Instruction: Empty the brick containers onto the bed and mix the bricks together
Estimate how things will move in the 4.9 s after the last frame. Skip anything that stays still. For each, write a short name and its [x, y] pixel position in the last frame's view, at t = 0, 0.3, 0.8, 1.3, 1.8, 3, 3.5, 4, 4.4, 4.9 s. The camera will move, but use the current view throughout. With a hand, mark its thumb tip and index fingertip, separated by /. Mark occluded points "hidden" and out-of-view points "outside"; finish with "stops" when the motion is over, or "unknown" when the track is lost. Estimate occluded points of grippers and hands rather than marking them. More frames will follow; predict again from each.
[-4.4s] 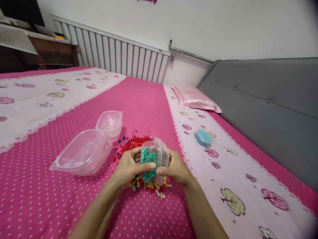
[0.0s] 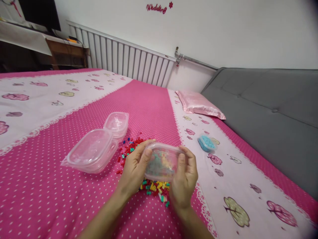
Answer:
clear plastic container: [161, 163] [162, 162] [160, 161] [77, 128] [119, 129] [113, 117] stops
clear plastic lid: [162, 160] [163, 158] [162, 157] [77, 120] [119, 123] [112, 112] stops
clear plastic container: [206, 145] [206, 145] [206, 145] [206, 145] [206, 145] [206, 145] [206, 140] [186, 145] [149, 154] [156, 159]
clear plastic lid: [207, 141] [207, 141] [207, 141] [207, 141] [207, 141] [207, 141] [207, 138] [189, 140] [156, 144] [167, 148]
left hand: [151, 148]/[156, 141] [147, 144]/[153, 138] [148, 153]/[153, 141] [68, 128]/[68, 127] [105, 133]/[101, 126] unknown
right hand: [184, 156]/[181, 149] [186, 156]/[189, 143] [177, 149]/[164, 147] [174, 150]/[170, 142] [116, 143]/[123, 127] [155, 118]/[164, 117] [201, 140]/[219, 141] unknown

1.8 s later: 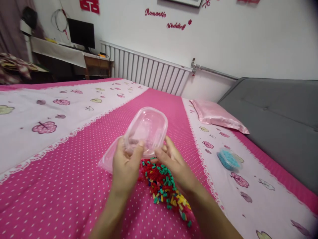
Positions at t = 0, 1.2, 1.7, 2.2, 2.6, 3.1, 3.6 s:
clear plastic container: [145, 135] [138, 124] stops
clear plastic lid: [146, 130] [138, 118] stops
clear plastic container: [228, 161] [228, 161] [229, 155] [209, 158] [177, 164] [181, 169] [172, 161]
clear plastic lid: [230, 157] [230, 157] [231, 152] [214, 153] [185, 155] [196, 160] [197, 163]
right hand: [155, 151]/[155, 135] [177, 127]/[184, 126] [223, 154]/[245, 157] unknown

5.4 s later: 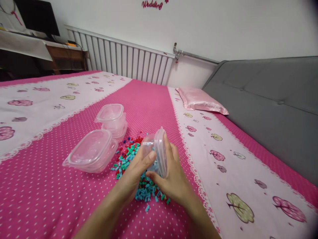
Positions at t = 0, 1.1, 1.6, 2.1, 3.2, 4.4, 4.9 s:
clear plastic container: [152, 155] [131, 157] [92, 150] [79, 153] [83, 146] stops
clear plastic lid: [161, 153] [133, 151] [91, 143] [78, 144] [81, 140] stops
pile of colorful toy bricks: [141, 171] [141, 171] [141, 171] [141, 171] [141, 171] [151, 167] [154, 170]
left hand: [154, 149]/[153, 136] outside/[22, 129] [65, 140]/[85, 148] [49, 137]/[79, 138] [43, 130]/[76, 133] [141, 147]/[132, 145] unknown
right hand: [148, 170]/[165, 135] [128, 173]/[139, 137] [72, 163]/[95, 140] [47, 175]/[90, 134] [174, 160]/[180, 155] [176, 149]/[171, 144] [170, 147]/[157, 150]

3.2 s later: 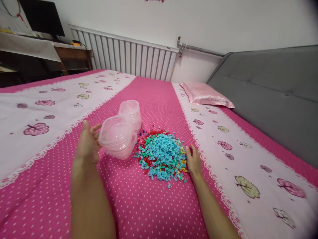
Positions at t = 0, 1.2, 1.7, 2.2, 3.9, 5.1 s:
pile of colorful toy bricks: [161, 154] [166, 154] [170, 155] [176, 158] [169, 148] [169, 148]
left hand: [86, 120]/[105, 124] [157, 136]/[147, 136] unknown
right hand: [187, 147]/[191, 144] [187, 138]/[182, 135] [183, 136]/[171, 139] [188, 133]/[181, 128] [183, 148]/[184, 142] [180, 125]/[173, 126]

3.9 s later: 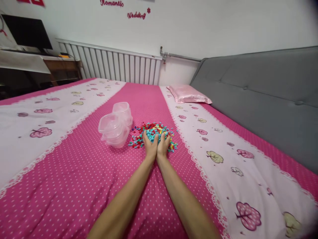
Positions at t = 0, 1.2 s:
left hand: [156, 135]/[146, 130] [149, 118]/[152, 125]
right hand: [164, 134]/[167, 131] [164, 120]/[160, 122]

